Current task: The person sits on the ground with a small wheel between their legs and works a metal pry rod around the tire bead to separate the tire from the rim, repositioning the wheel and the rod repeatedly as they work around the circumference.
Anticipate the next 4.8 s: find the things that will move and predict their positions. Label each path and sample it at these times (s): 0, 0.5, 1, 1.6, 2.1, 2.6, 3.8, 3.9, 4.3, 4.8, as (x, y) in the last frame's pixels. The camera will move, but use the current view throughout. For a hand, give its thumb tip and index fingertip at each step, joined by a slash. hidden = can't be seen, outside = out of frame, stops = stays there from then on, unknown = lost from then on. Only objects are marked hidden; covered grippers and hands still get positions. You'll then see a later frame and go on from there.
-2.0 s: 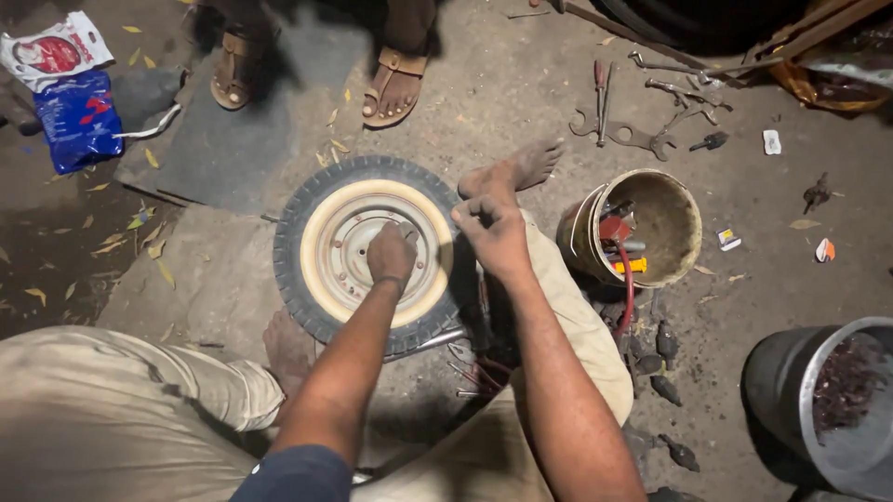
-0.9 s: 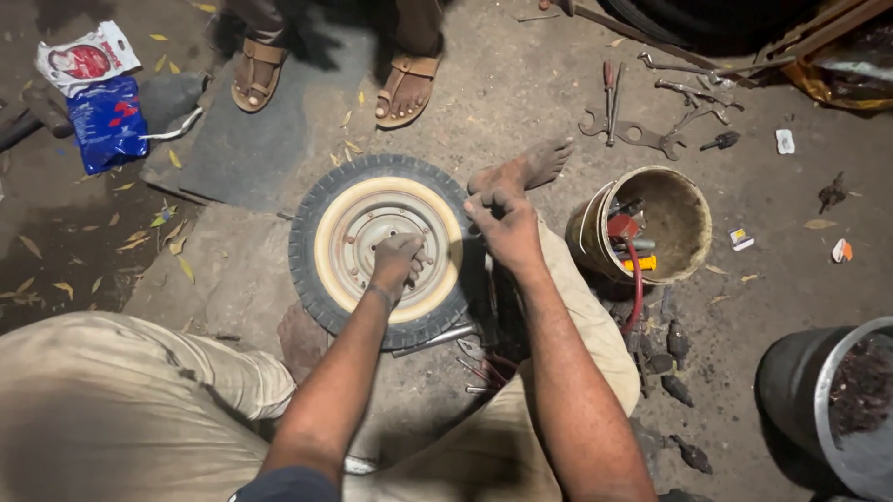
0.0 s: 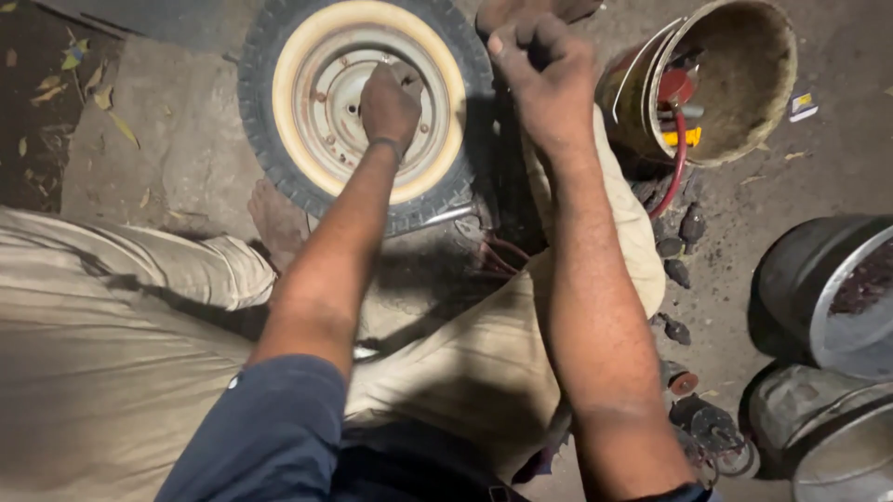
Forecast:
left hand: (417, 76)/(409, 73) (416, 79)/(401, 81) (422, 94)/(410, 89) (423, 96)/(414, 89) (424, 100)/(418, 91) (421, 103)/(418, 92) (420, 103)/(406, 93) (419, 105)/(407, 95) (411, 99)/(403, 94) (342, 114)/(349, 107)
right hand: (496, 43)/(515, 55) (499, 54)/(502, 55) (502, 66)/(505, 64) (501, 73)/(505, 71) (502, 74)/(505, 72) (501, 76)/(502, 75) (511, 81)/(504, 73) (509, 83)/(502, 76) (520, 76)/(520, 71) (414, 119)/(420, 113)

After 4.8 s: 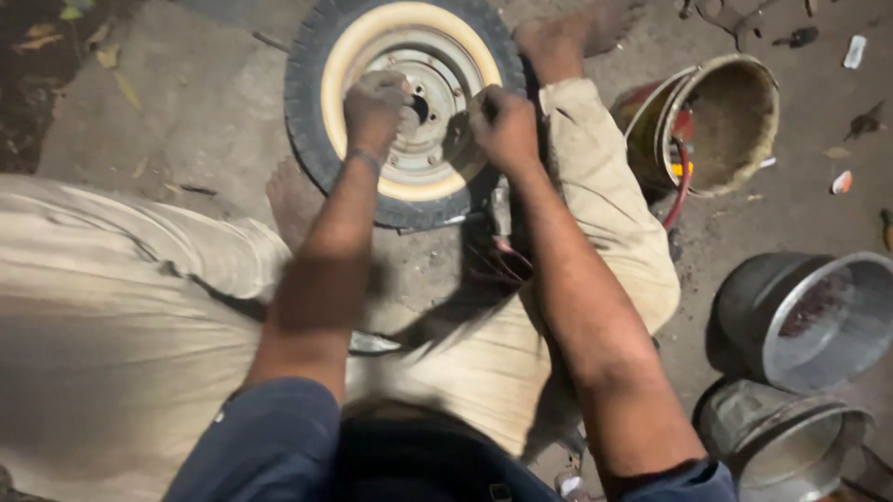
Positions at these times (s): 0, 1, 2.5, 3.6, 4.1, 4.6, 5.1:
left hand: (400, 89)/(408, 83) (423, 51)/(418, 50) (441, 41)/(428, 43) (438, 44)/(427, 48) (439, 45)/(430, 44) (440, 46)/(430, 49) (421, 55)/(413, 43)
right hand: (474, 103)/(481, 98) outside outside outside outside outside outside

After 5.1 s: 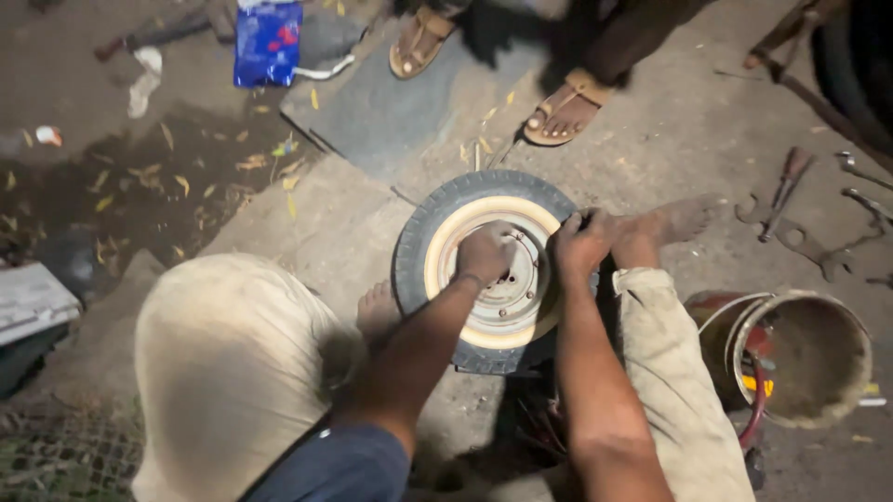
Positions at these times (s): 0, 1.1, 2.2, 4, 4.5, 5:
right hand: (576, 212)/(586, 211) (485, 244)/(489, 241) (411, 167)/(426, 149) (470, 238)/(479, 235) (469, 238)/(482, 235) (469, 247)/(479, 237)

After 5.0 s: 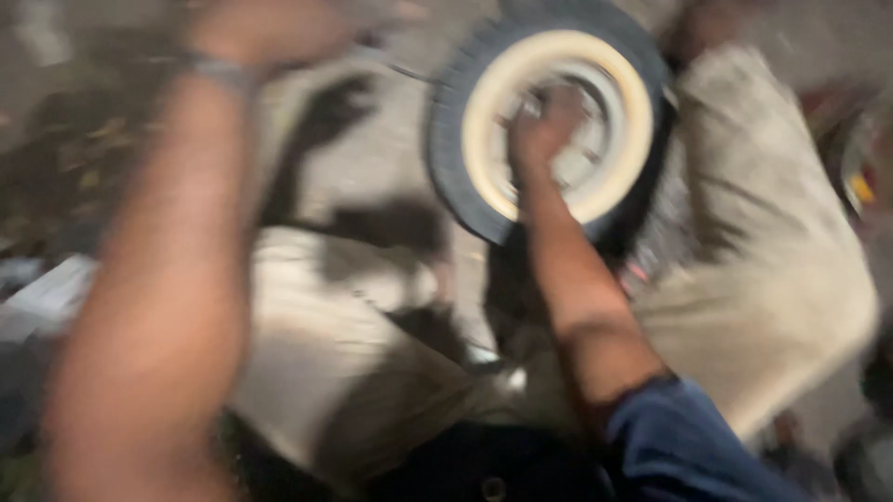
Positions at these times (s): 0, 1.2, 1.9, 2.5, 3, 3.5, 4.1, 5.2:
left hand: (387, 28)/(407, 11) outside outside outside (407, 20)/outside (354, 21)/outside (296, 71)/(275, 32) (438, 82)/(431, 32)
right hand: (527, 104)/(537, 89) (516, 76)/(539, 67) (515, 76)/(539, 66) (515, 78)/(539, 72) (521, 85)/(533, 72) (266, 403)/(253, 303) (216, 392)/(254, 315) (206, 450)/(255, 375)

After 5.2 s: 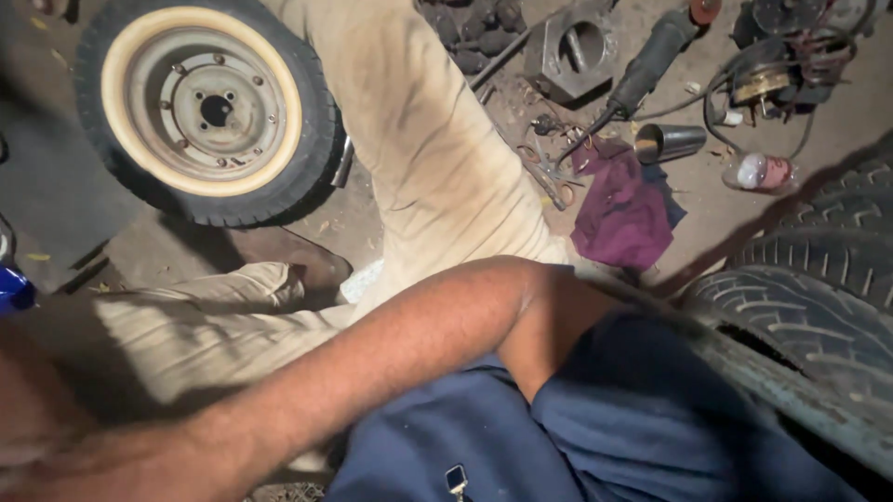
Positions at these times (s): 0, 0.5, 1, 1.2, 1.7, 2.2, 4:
left hand: (73, 168)/(36, 152) outside outside outside outside outside unknown
right hand: outside outside outside/(37, 498) outside outside outside (127, 10)/(170, 30)

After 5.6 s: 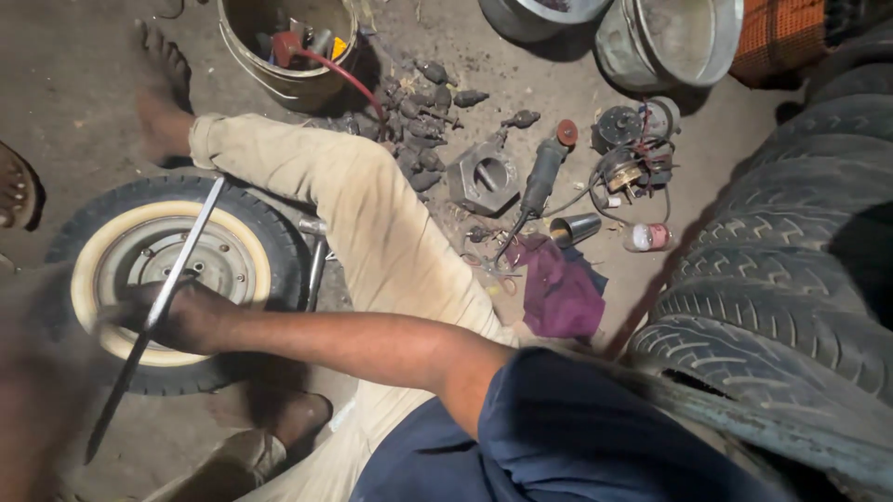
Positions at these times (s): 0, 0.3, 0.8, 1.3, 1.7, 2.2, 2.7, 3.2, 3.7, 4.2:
metal T-handle socket wrench: (158, 310) (167, 303) (165, 322) (171, 299) (153, 308) (141, 304) (123, 333) (188, 307) (95, 327) (135, 276)
right hand: (115, 336)/(99, 313) (241, 315)/(231, 294) (244, 302)/(239, 286) (241, 286)/(223, 275) (219, 262)/(218, 261) (203, 286)/(197, 285) (163, 215)/(150, 191) (226, 377)/(239, 361) (225, 369)/(246, 352) (152, 200)/(146, 186)

